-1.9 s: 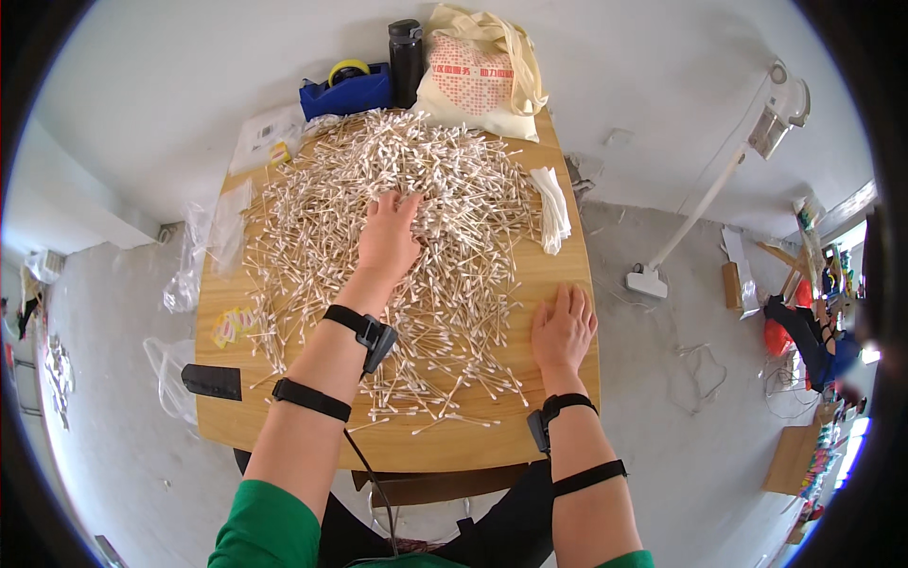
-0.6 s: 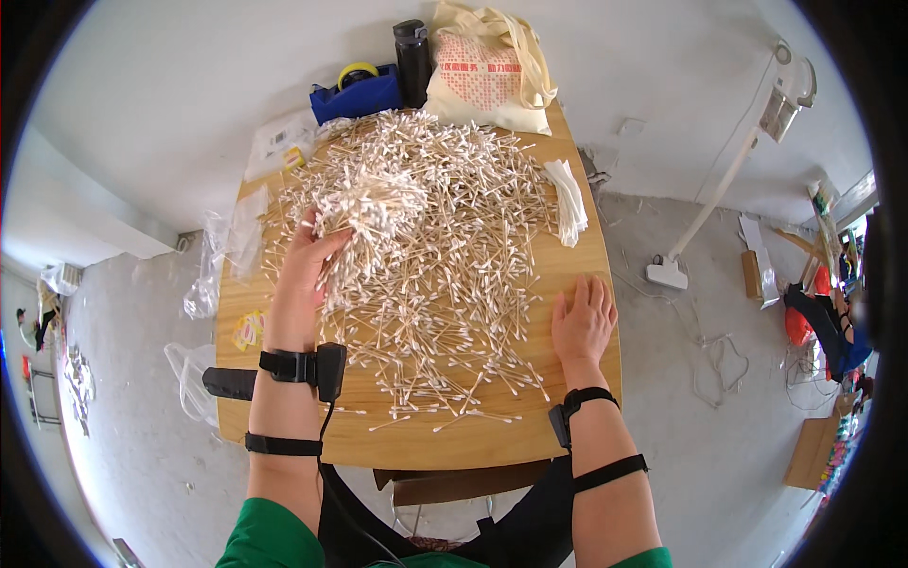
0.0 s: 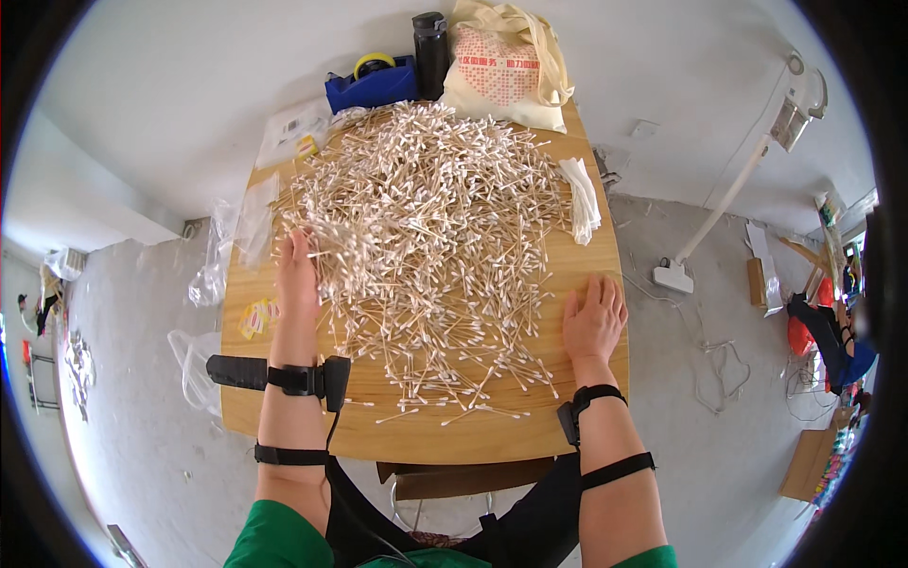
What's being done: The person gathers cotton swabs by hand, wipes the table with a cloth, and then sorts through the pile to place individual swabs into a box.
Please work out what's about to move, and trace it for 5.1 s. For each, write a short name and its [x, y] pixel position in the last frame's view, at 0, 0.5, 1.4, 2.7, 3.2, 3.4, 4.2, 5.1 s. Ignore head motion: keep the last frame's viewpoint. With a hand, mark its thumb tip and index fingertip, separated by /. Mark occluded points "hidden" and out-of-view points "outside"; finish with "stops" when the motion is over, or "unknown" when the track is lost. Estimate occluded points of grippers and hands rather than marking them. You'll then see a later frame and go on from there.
left hand: [301, 231]/[301, 233] [320, 285]/[302, 268] [460, 346]/[483, 323] [339, 225]/[324, 242] [352, 265]/[341, 237] [387, 273]/[384, 251] [436, 291]/[437, 287] [449, 178]/[446, 139]

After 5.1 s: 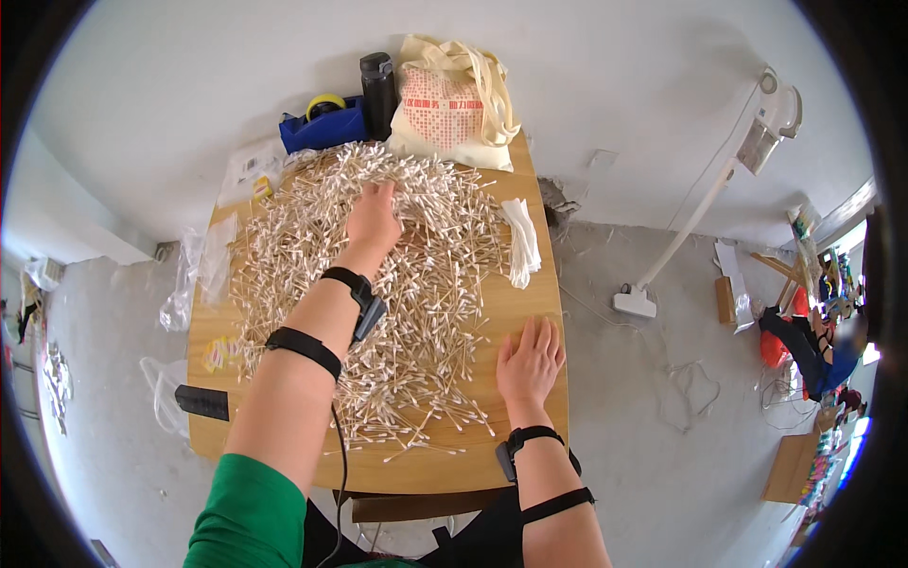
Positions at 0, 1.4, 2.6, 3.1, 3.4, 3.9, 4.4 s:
left hand: [392, 221]/[390, 182] [301, 244]/[311, 215] [392, 270]/[400, 246] [315, 273]/[318, 229] [287, 276]/[272, 241] [400, 333]/[399, 314] [338, 343]/[334, 329]

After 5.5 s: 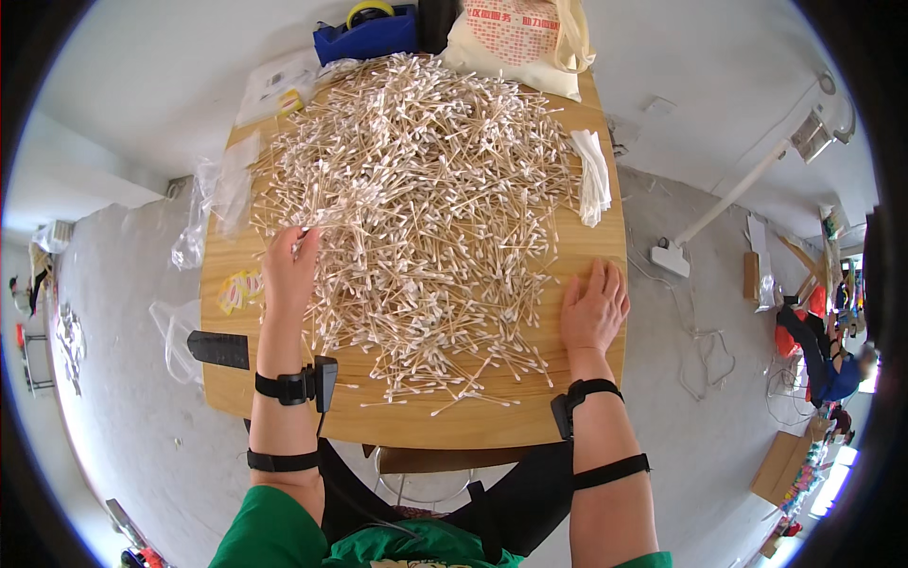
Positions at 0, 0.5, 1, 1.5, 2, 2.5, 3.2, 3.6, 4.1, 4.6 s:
pile of cotton swabs: [418, 210] [412, 211] [405, 214] [405, 221] [399, 219] [401, 213] [412, 213] stops
left hand: [313, 232]/[306, 227] [428, 268]/[422, 237] [404, 293]/[398, 272] [435, 245]/[419, 219] [472, 299]/[468, 262] [412, 256]/[412, 246] [322, 196]/[329, 199] [360, 185]/[346, 158] [353, 161]/[346, 152] [399, 140]/[383, 113]

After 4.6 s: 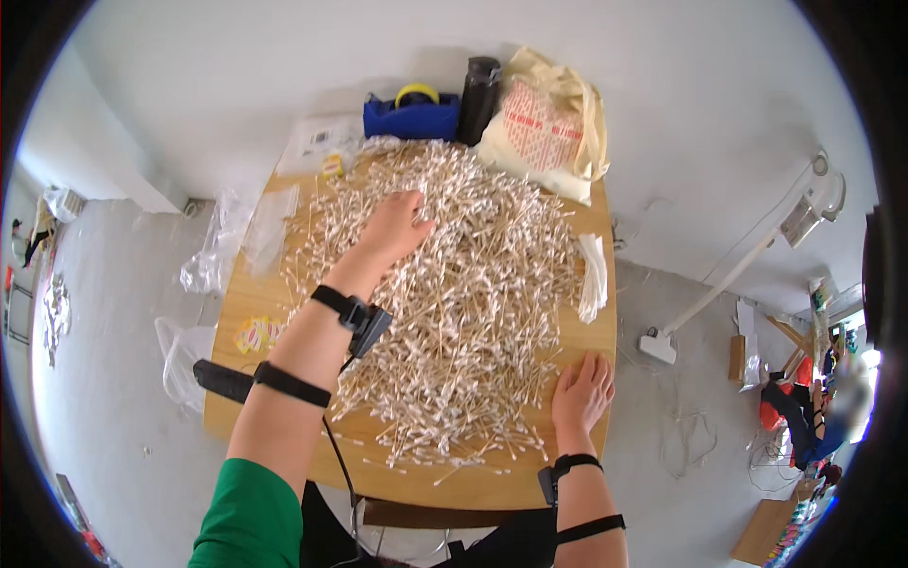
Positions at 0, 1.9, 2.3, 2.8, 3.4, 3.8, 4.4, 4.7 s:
left hand: [428, 226]/[417, 197] [382, 192]/[379, 170] [424, 216]/[430, 196] [378, 176]/[383, 157] [491, 218]/[515, 195] [484, 191]/[490, 172] [410, 161]/[398, 146] [401, 153]/[386, 146]

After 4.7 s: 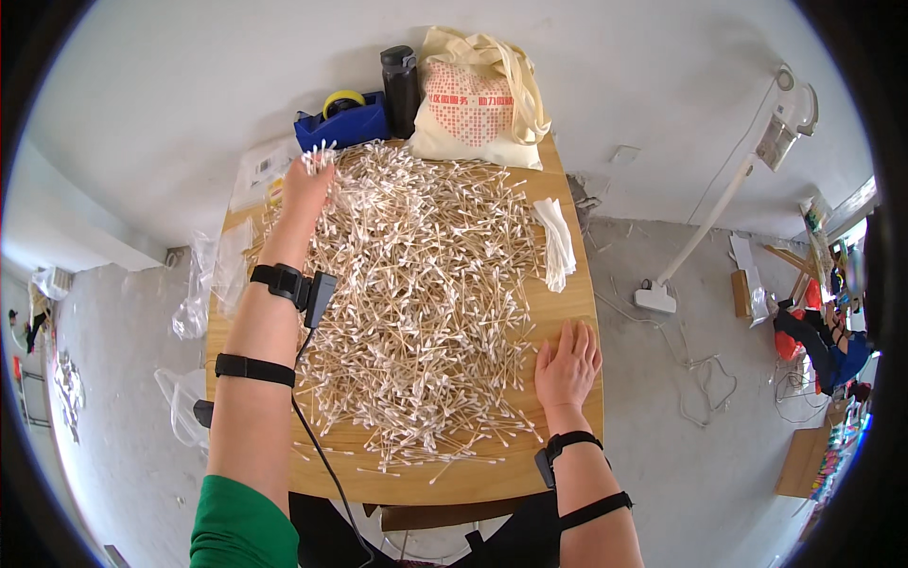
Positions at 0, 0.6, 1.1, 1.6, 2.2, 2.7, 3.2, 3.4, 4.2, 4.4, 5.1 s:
left hand: [334, 164]/[321, 160] [440, 193]/[435, 190] [454, 209]/[455, 205] [468, 221]/[475, 202] [355, 176]/[346, 160] [404, 236]/[399, 203] [363, 255]/[347, 220] [303, 337]/[286, 309] [271, 387]/[254, 380] unknown
right hand: [548, 345]/[569, 323] [547, 346]/[569, 324] [543, 346]/[567, 323] [540, 345]/[564, 323] [541, 344]/[565, 321] [543, 344]/[566, 321] [543, 346]/[564, 325] [544, 343]/[565, 322] [522, 268]/[528, 266] [494, 247]/[504, 249] [478, 389]/[471, 392]

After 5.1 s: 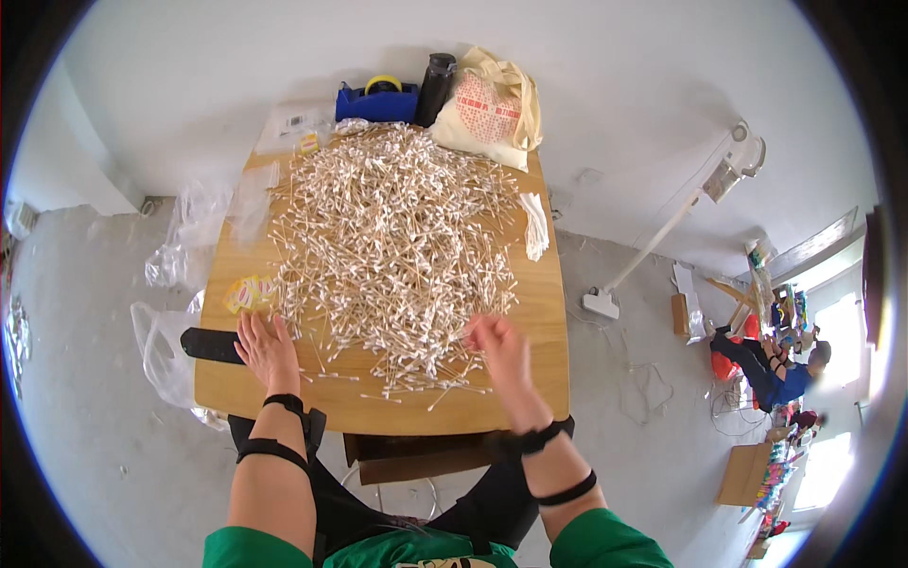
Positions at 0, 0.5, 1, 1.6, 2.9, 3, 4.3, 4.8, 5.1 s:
pile of cotton swabs: [393, 253] [393, 253] [400, 253] [389, 229] [391, 228] [385, 226] [394, 226] [394, 223] [388, 229]
left hand: [276, 318]/[252, 313] [279, 336]/[255, 323] [364, 391]/[332, 348] [400, 332]/[362, 294] [344, 327]/[322, 298] [337, 329]/[317, 301] stops
right hand: [477, 323]/[470, 327] [436, 450]/[438, 435] [453, 395]/[493, 351] [433, 335]/[468, 289] [437, 285]/[433, 252] [443, 268]/[446, 236] [402, 275]/[394, 243] [443, 227]/[439, 216] [424, 273]/[427, 262]

